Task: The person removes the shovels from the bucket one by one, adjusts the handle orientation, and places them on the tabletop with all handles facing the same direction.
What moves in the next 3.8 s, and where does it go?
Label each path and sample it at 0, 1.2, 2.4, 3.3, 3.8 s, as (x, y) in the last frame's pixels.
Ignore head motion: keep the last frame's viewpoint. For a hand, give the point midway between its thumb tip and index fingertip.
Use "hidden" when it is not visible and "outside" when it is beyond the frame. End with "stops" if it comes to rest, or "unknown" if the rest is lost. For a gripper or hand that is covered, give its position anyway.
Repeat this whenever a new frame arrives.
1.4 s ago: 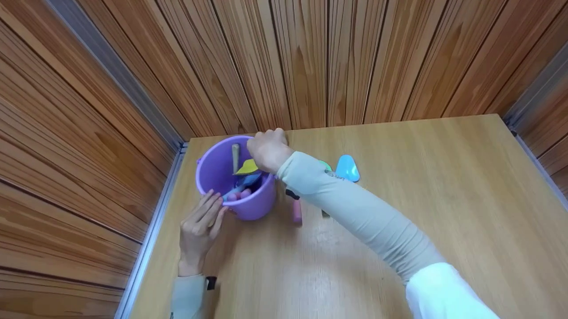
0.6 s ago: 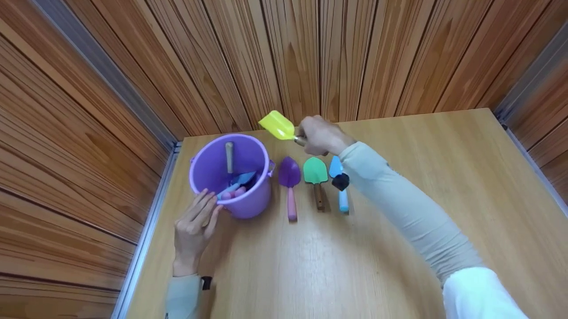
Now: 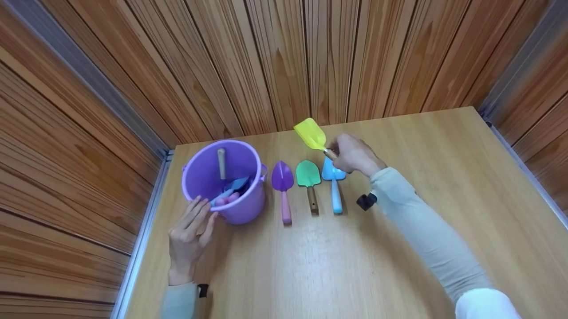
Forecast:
yellow shovel with wooden handle: (319, 144) (360, 171) (361, 177) (361, 162) (361, 162)
right hand: (335, 159) (368, 184) (365, 191) (318, 149) (271, 146)

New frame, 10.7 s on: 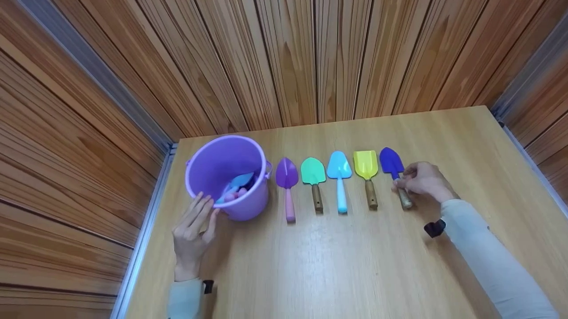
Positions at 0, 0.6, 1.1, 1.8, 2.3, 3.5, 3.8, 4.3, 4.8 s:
purple square shovel with pink handle: hidden hidden hidden hidden hidden (242, 187) (240, 185) (243, 180) (251, 160)
right hand: (401, 180) (338, 147) (257, 157) (238, 188) (241, 189) (246, 179) (248, 173) (253, 169) (272, 158)

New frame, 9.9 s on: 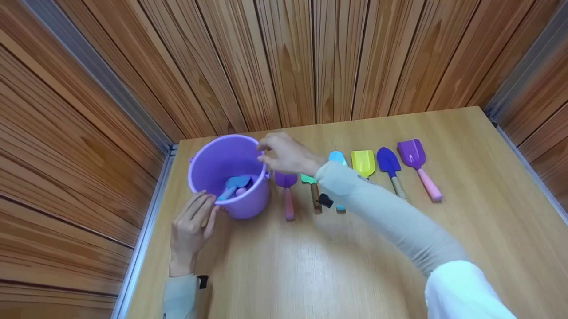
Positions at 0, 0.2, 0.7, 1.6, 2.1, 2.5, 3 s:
purple square shovel with pink handle: hidden hidden hidden hidden (249, 178) (248, 161) hidden
right hand: (261, 157) (244, 168) (237, 192) (243, 179) (254, 167) (261, 159) unknown

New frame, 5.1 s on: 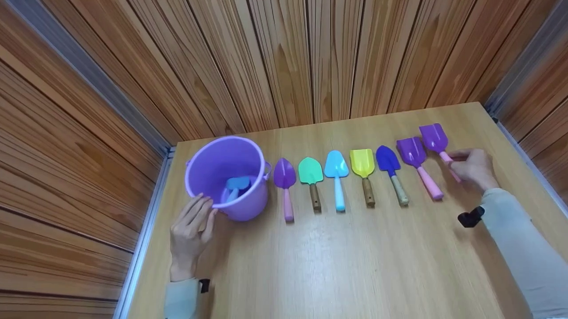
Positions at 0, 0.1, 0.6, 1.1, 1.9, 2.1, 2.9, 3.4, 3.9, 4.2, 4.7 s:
right hand: (451, 161) (453, 163) (456, 168) (457, 171) (387, 134) (360, 133) (267, 148) (236, 171) (230, 198) (236, 194) (235, 191)

